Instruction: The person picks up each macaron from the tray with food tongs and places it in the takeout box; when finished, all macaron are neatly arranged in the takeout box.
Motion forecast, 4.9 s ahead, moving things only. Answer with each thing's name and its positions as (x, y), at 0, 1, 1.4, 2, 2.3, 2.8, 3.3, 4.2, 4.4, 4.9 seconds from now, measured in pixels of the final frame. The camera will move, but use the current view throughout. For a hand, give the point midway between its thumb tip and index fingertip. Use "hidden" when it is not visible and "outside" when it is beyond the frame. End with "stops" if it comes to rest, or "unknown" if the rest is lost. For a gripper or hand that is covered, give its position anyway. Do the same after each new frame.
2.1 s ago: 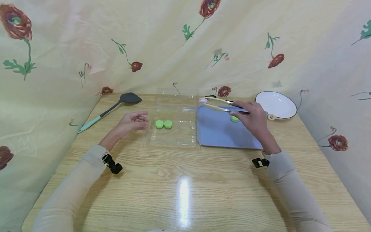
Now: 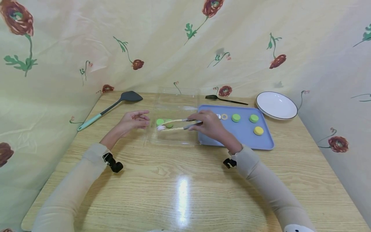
cream-tipped food tongs: (188, 124) (183, 127) (182, 126) (183, 123) (184, 122) (192, 119) (213, 111) (256, 113) (258, 115) (261, 118)
right hand: (194, 125) (190, 128) (189, 126) (190, 124) (192, 123) (199, 122) (219, 112) (261, 115) (264, 117) (267, 120)

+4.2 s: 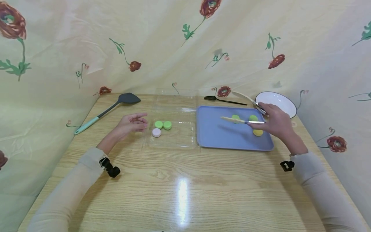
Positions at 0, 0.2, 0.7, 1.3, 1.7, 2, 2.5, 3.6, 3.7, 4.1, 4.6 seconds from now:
cream-tipped food tongs: (255, 114) (257, 116) (260, 119) (262, 121) (261, 122) (261, 122) (261, 123) (246, 117) (245, 116) (237, 112) (223, 109)
green macaron: (235, 118) (235, 118) (235, 118) (235, 118) (235, 118) (235, 118) (235, 118) (220, 112) (217, 110) (209, 106) (194, 104)
right hand: (261, 115) (263, 117) (266, 121) (268, 124) (268, 125) (267, 124) (267, 124) (253, 118) (250, 116) (242, 112) (228, 110)

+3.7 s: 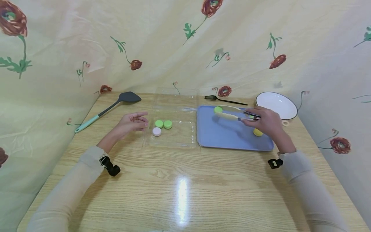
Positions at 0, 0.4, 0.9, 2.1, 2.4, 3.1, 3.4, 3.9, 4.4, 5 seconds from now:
cream-tipped food tongs: (245, 116) (237, 112) (223, 109) (202, 118) (201, 119) (202, 119) (202, 119) (202, 119) (207, 117) (232, 114)
green macaron: (218, 110) (209, 106) (195, 104) (177, 118) (177, 120) (177, 122) (176, 126) stops
right hand: (251, 117) (242, 112) (229, 110) (207, 118) (207, 120) (206, 120) (207, 120) (207, 119) (212, 117) (237, 115)

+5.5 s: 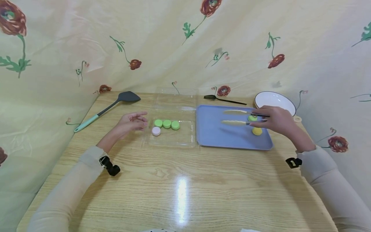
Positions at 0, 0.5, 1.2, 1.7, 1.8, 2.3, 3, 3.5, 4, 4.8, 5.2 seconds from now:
cream-tipped food tongs: (253, 119) (271, 123) (283, 129) (287, 131) (287, 131) (286, 130) (281, 129) (268, 126) (253, 121) (236, 115) (223, 114)
yellow macaron: (257, 131) (257, 131) (257, 131) (257, 131) (257, 131) (257, 129) (251, 129) (240, 125) (224, 120) (208, 115) (198, 116)
right hand: (258, 120) (276, 124) (290, 129) (293, 131) (293, 131) (292, 130) (286, 130) (274, 126) (258, 121) (242, 115) (228, 114)

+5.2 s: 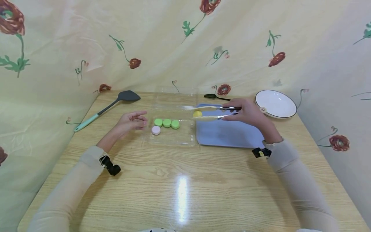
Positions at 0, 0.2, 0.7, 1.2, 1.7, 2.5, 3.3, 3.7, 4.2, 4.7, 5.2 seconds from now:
cream-tipped food tongs: (223, 113) (216, 113) (204, 117) (192, 122) (187, 125) (186, 126) (188, 126) (189, 123) (199, 115) (217, 112) (238, 114)
yellow macaron: (198, 115) (191, 115) (181, 120) (171, 126) (166, 130) stops
right hand: (228, 113) (222, 112) (209, 117) (198, 122) (192, 125) (191, 126) (193, 126) (195, 123) (205, 116) (224, 113) (244, 115)

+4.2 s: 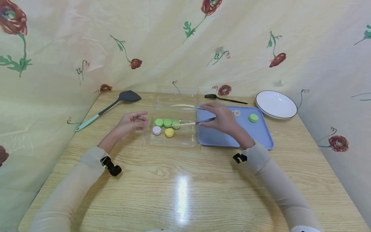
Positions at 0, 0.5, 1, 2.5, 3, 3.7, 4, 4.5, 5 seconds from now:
cream-tipped food tongs: (199, 115) (218, 113) (239, 114) (275, 122) (281, 124) stops
right hand: (206, 116) (225, 113) (244, 115) (280, 123) (285, 124) stops

